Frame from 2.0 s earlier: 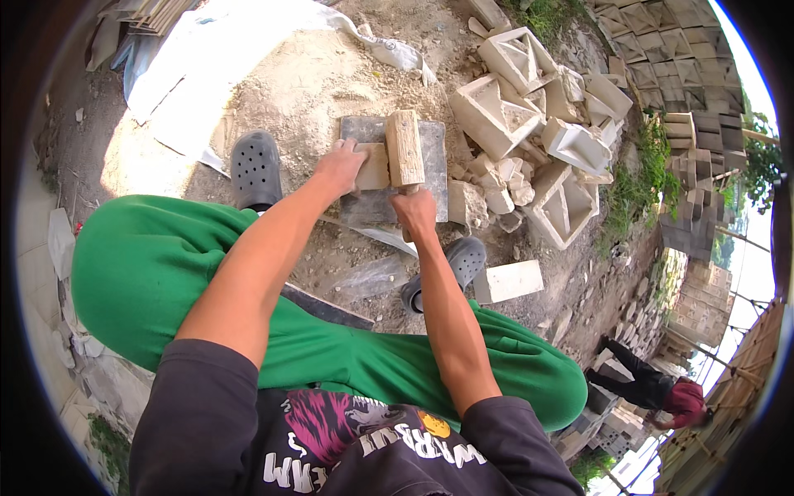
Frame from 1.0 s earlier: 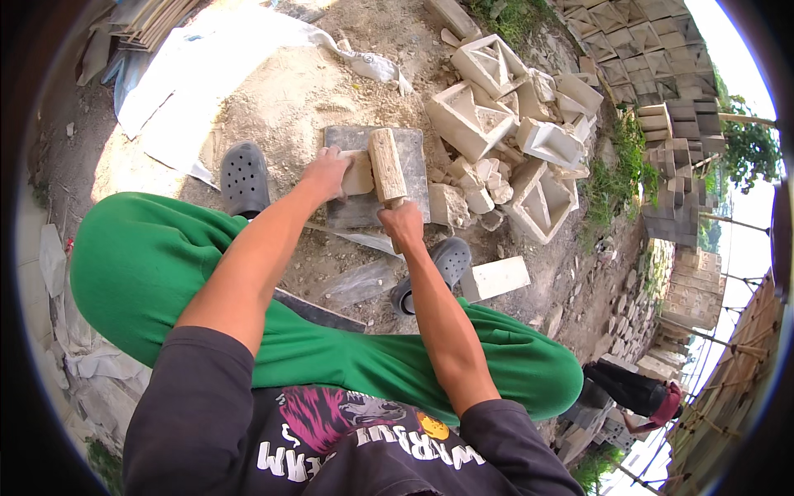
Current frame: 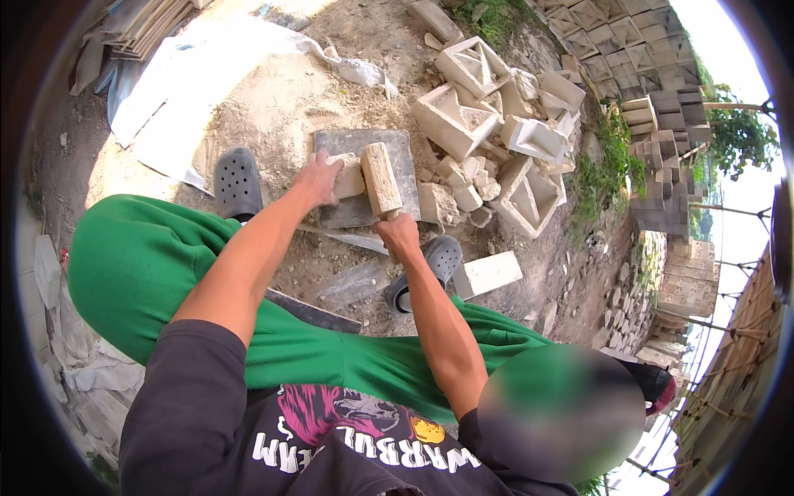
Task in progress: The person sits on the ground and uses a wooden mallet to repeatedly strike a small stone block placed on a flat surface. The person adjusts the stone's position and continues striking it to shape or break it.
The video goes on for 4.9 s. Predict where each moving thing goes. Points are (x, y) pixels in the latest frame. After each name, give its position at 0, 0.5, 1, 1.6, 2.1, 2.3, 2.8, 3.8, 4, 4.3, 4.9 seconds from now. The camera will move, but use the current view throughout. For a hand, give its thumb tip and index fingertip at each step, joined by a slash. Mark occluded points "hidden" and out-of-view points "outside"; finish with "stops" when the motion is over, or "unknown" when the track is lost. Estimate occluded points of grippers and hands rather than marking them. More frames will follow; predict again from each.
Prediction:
wooden mallet: (381, 181) (378, 181) (370, 172) (365, 161) (372, 160) (369, 143) (368, 153) (380, 150) (370, 162) (384, 137) (374, 155)
small beige stone block: (346, 176) (340, 180) (321, 186) (322, 185) (323, 186) (320, 187) (323, 187) (338, 178) (337, 177) stops
left hand: (333, 204)/(338, 164) (330, 208)/(330, 166) (315, 214)/(314, 172) (314, 213)/(314, 171) (317, 214)/(314, 173) (315, 215)/(312, 174) (319, 217)/(312, 175) (342, 205)/(325, 174) (344, 203)/(326, 171) (341, 195)/(318, 167) (341, 199)/(320, 165)
right hand: (380, 225)/(389, 231) (379, 222)/(387, 225) (371, 218)/(378, 219) (366, 208)/(373, 208) (370, 207)/(374, 211) (367, 193)/(372, 193) (368, 203)/(373, 201) (373, 197)/(380, 199) (371, 210)/(379, 213) (373, 186)/(383, 188) (372, 201)/(380, 202)

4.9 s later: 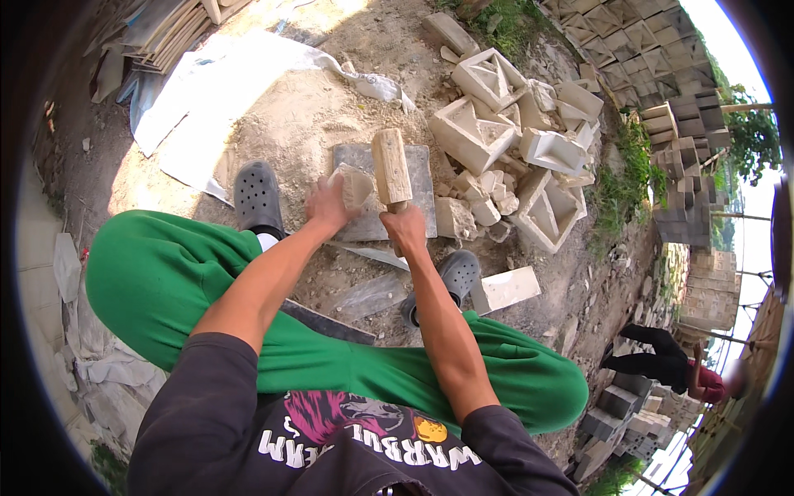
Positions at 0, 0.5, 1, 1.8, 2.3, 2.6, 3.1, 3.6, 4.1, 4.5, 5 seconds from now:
wooden mallet: (391, 170) (398, 166) (391, 169) (394, 160) (392, 148) (380, 170) (374, 175) (390, 170) (408, 180) (409, 182) (416, 176)
left hand: (358, 213)/(338, 179) (357, 216)/(340, 179) (355, 218)/(339, 177) (352, 220)/(340, 177) (350, 219)/(339, 180) (349, 219)/(341, 178) (345, 218)/(340, 175) (338, 216)/(323, 165) (343, 186)/(339, 170) (342, 214)/(347, 183) (342, 217)/(352, 175)
right hand: (388, 215)/(397, 216) (384, 210)/(393, 211) (385, 211)/(393, 212) (389, 205)/(396, 210) (388, 197)/(397, 198) (380, 216)/(386, 222) (385, 220)/(391, 221) (379, 212)/(387, 221) (377, 209)/(380, 215) (391, 200)/(382, 215) (392, 201)/(390, 204)

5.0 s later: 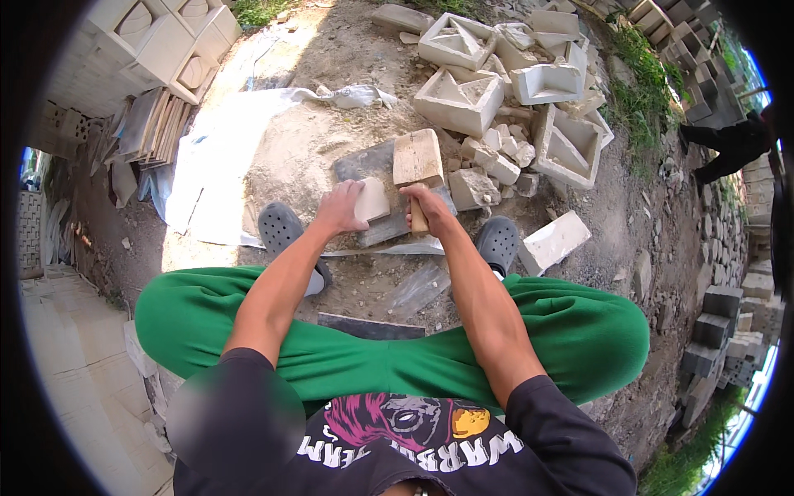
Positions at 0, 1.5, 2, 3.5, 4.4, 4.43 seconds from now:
wooden mallet: (418, 162) (405, 157) (405, 156) (396, 130) (403, 134) (403, 135)
right hand: (404, 194)/(405, 198) (408, 206)/(420, 192) (410, 200)/(423, 190) (392, 182)/(403, 177) (401, 187)/(414, 172) (401, 190)/(413, 174)

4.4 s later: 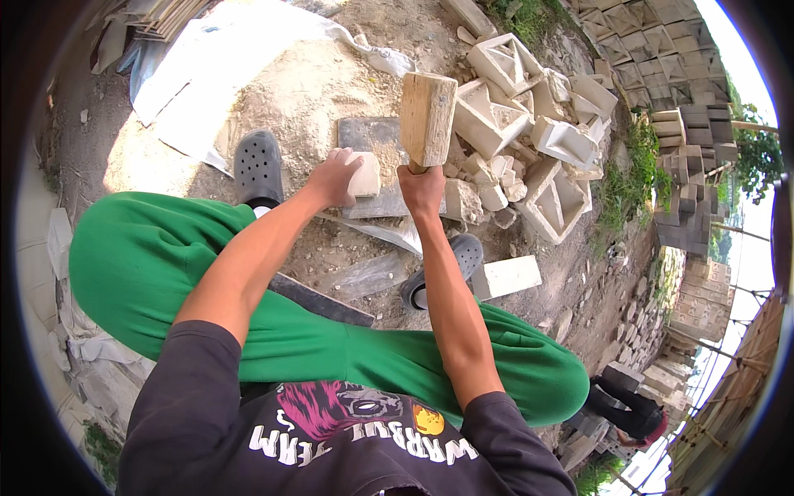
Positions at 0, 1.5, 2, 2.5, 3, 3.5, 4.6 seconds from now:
wooden mallet: (427, 122) (409, 113) (415, 142) (413, 134) (401, 144) (398, 140) (401, 127)
left hand: (347, 202)/(358, 160) (365, 186)/(343, 146) (368, 191)/(347, 144) (361, 196)/(347, 146) (364, 200)/(346, 149) (364, 200)/(349, 148) (360, 203)/(342, 152)
right hand: (401, 173)/(416, 162) (399, 172)/(417, 163) (401, 190)/(417, 182) (401, 184)/(418, 177) (397, 192)/(412, 186) (398, 192)/(412, 184) (398, 184)/(412, 173)

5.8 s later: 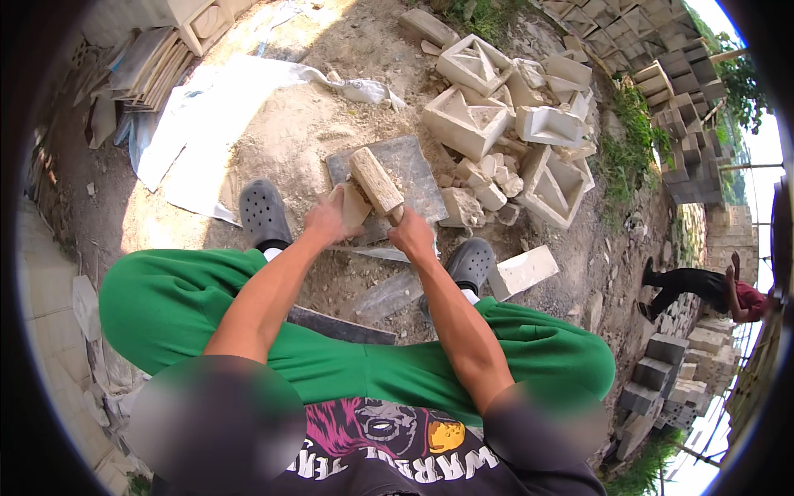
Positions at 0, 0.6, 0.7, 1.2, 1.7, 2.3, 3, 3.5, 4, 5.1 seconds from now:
wooden mallet: (376, 184) (415, 176) (411, 171) (392, 184) (412, 180) (416, 179) (399, 180) (396, 181) stops
small beige stone block: (352, 206) (322, 216) (323, 217) (321, 217) (318, 213) (307, 216) stops
left hand: (363, 234)/(338, 187) (335, 235)/(307, 197) (336, 235)/(307, 199) (337, 235)/(306, 199) (340, 229)/(304, 197) (370, 179)/(365, 153) (364, 198)/(362, 180) (368, 198)/(372, 188) (367, 198)/(369, 191) (360, 186)/(357, 180)
right hand: (395, 227)/(402, 215) (403, 222)/(420, 214) (399, 217)/(414, 209) (387, 223)/(395, 230) (405, 223)/(413, 221) (402, 222)/(407, 223) (393, 223)/(401, 223) (394, 222)/(403, 223) (392, 221)/(401, 228) (392, 225)/(402, 234)

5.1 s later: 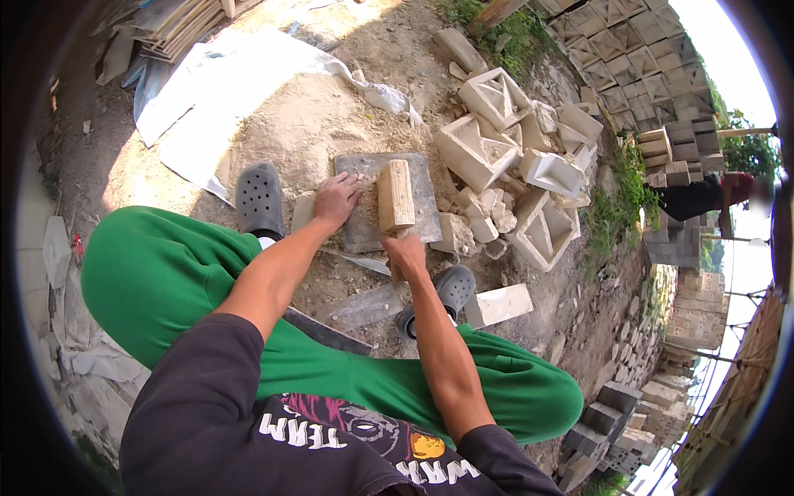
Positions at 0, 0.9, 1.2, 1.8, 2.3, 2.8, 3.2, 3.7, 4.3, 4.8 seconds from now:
wooden mallet: (396, 197) (406, 181) (397, 174) (409, 176) (402, 172) (405, 172) (388, 178) (390, 178) (397, 178) (377, 174)
left hand: (361, 191)/(359, 183) (369, 206)/(373, 184) (352, 205)/(354, 185) (362, 209)/(362, 199) (355, 192)/(356, 183) (346, 208)/(346, 195) (347, 212)/(347, 190) (348, 211)/(349, 191) (344, 205)/(345, 184) (337, 196)/(336, 175)
right hand: (386, 237)/(393, 248) (391, 228)/(395, 235) (384, 222)/(391, 223) (389, 221)/(394, 229) (382, 220)/(390, 219) (385, 221)/(390, 228) (376, 227)/(384, 227) (377, 224)/(383, 224) (376, 222)/(385, 223) (366, 224)/(377, 216)

